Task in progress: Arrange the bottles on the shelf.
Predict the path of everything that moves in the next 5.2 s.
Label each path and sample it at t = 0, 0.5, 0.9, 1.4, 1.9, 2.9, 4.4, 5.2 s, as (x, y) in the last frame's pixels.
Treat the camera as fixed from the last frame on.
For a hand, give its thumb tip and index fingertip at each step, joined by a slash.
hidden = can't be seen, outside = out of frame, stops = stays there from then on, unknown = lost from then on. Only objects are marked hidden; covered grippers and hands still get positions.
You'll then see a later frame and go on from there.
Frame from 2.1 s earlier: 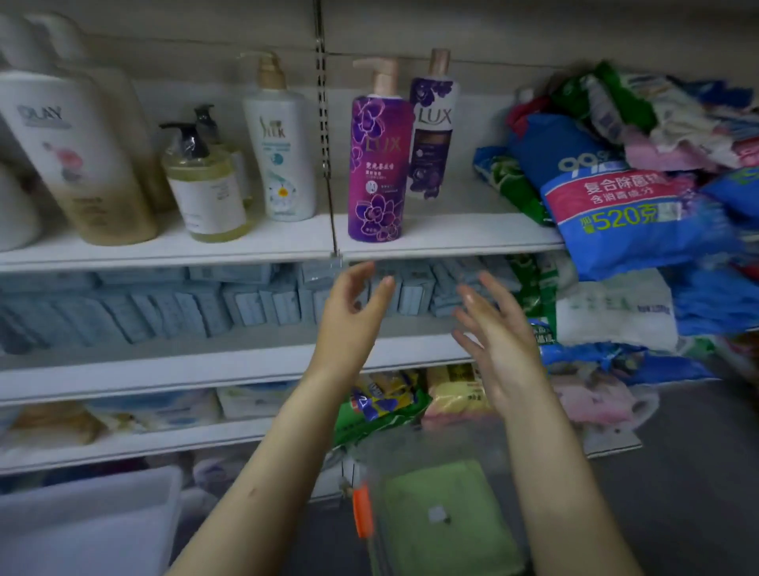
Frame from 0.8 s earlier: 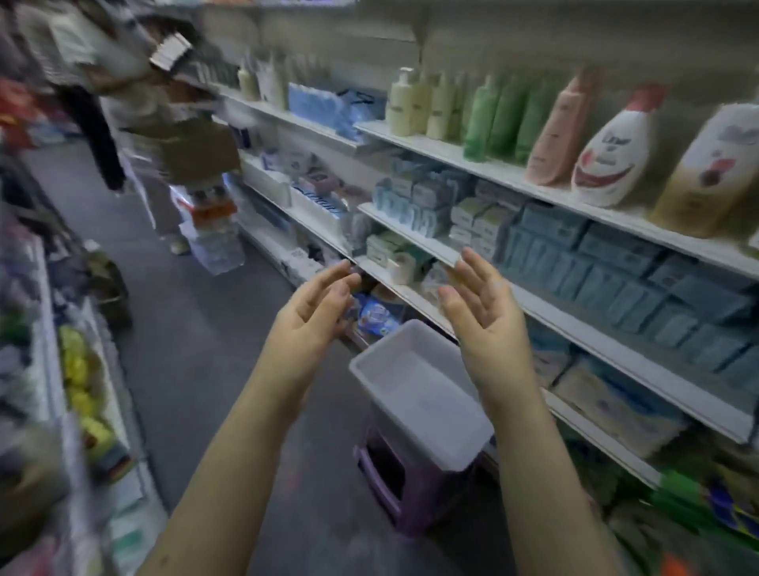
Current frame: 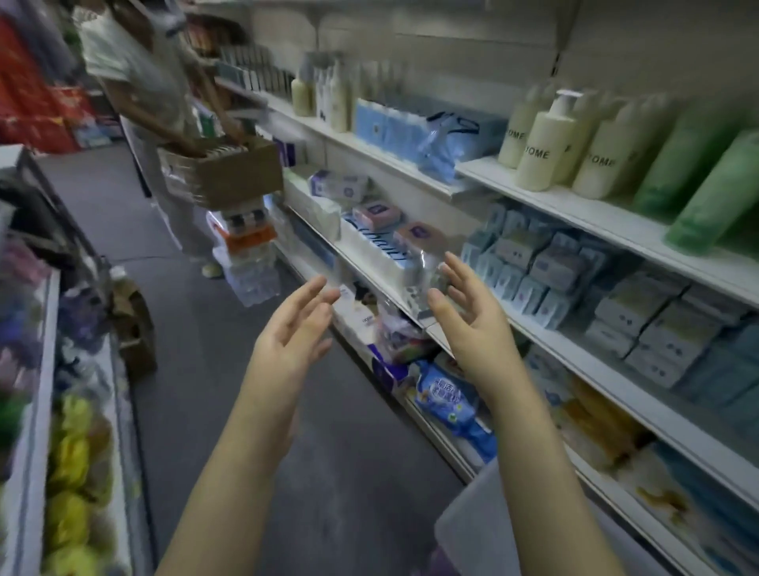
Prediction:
cream ZYOME pump bottle: (519, 133) (519, 133) (519, 133) (519, 133) (519, 133) (520, 132) (509, 125) (501, 133)
left hand: (339, 302)/(328, 273) (369, 168)/(380, 162) (450, 133)/(467, 127) (533, 144)/(543, 127) (528, 133)/(532, 116) (513, 70)/(517, 57) (503, 104)/(516, 85) (495, 114)/(509, 96)
right hand: (430, 286)/(445, 246) (461, 173)/(480, 156) (519, 152)/(545, 139) (545, 146)/(571, 131) (540, 136)/(578, 112) (512, 71)/(546, 48) (543, 80)/(548, 85) (533, 83)/(539, 87)

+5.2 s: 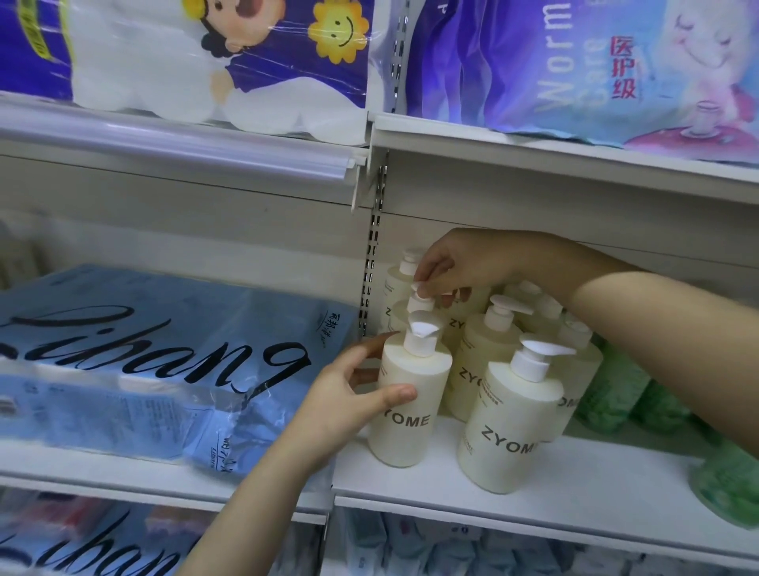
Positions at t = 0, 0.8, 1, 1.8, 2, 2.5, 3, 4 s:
cream ZYOME pump bottle: (572, 375) (572, 375) (572, 375) (572, 375) (572, 375) (572, 375) (569, 369) (580, 402)
left hand: (417, 395)/(403, 335) (398, 398)/(399, 376) (392, 413)/(399, 377) (401, 439)/(396, 397) (382, 466)/(383, 446) (648, 536)/(598, 450) (588, 379)/(600, 373) (559, 387)/(579, 397)
right hand: (416, 292)/(415, 289) (422, 403)/(455, 345) (400, 432)/(439, 377) (424, 475)/(450, 418) (477, 512)/(480, 454) (682, 502)/(642, 441) (606, 365)/(564, 347) (604, 377)/(567, 377)

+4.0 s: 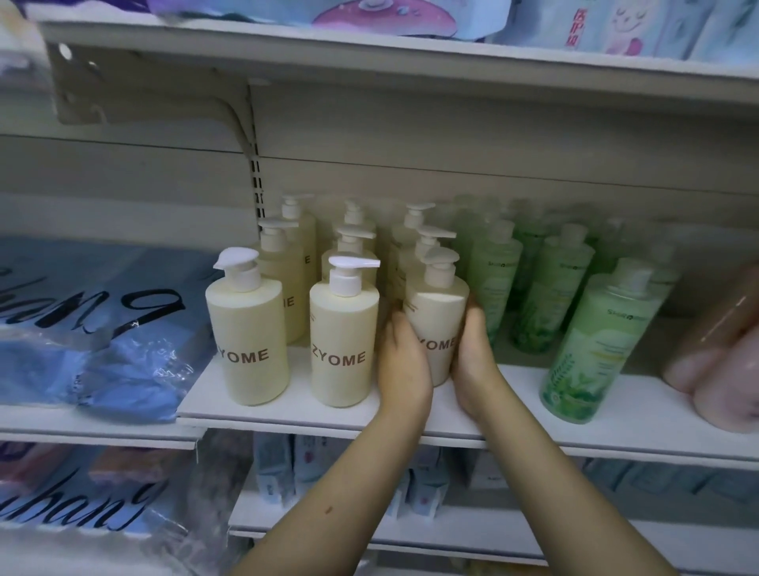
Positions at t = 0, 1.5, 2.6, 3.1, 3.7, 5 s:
cream ZYOME pump bottle: (434, 323) (439, 335) (432, 349) (435, 347) (434, 345) (430, 344)
left hand: (403, 308)/(424, 316) (401, 321)/(426, 318) (374, 401)/(380, 368) (336, 403)/(315, 350) (336, 379)/(315, 340) (255, 397)/(238, 384)
right hand: (462, 299)/(427, 302) (473, 302)/(439, 301) (444, 372)/(450, 331) (415, 386)/(453, 333) (416, 384)/(455, 331) (421, 384)/(449, 329)

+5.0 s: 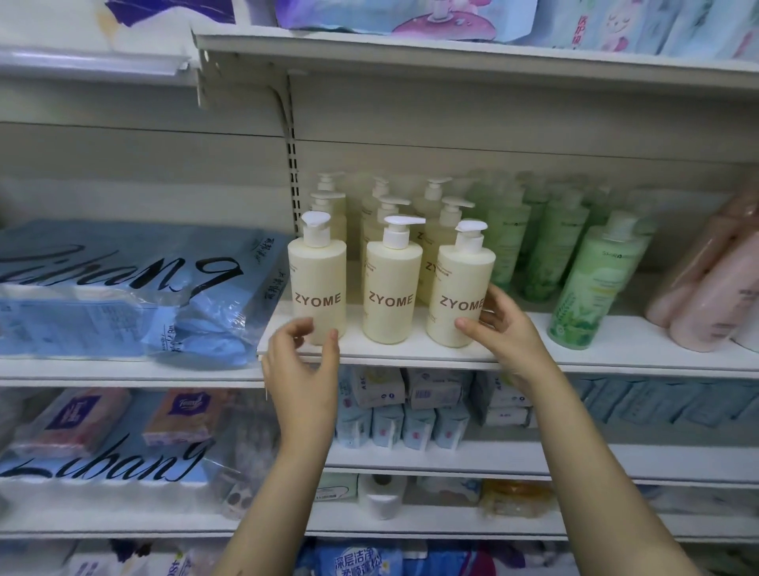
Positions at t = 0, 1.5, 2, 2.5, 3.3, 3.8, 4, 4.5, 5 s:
green bottle with pale cap: (505, 238) hidden (512, 244) (524, 268) (521, 262) (520, 256) (520, 255) (534, 280) (537, 282)

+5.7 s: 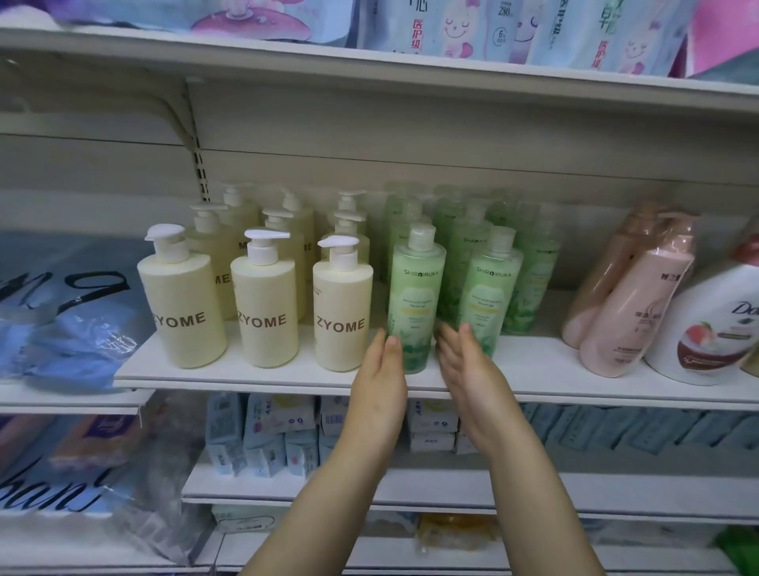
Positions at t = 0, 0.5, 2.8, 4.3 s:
left hand: (393, 330)/(393, 315) (462, 330)/(451, 307) (458, 278)/(471, 286) (456, 302)/(439, 290)
right hand: (459, 321)/(434, 318) (546, 331)/(502, 330) (516, 283)/(469, 282) (542, 311)/(504, 302)

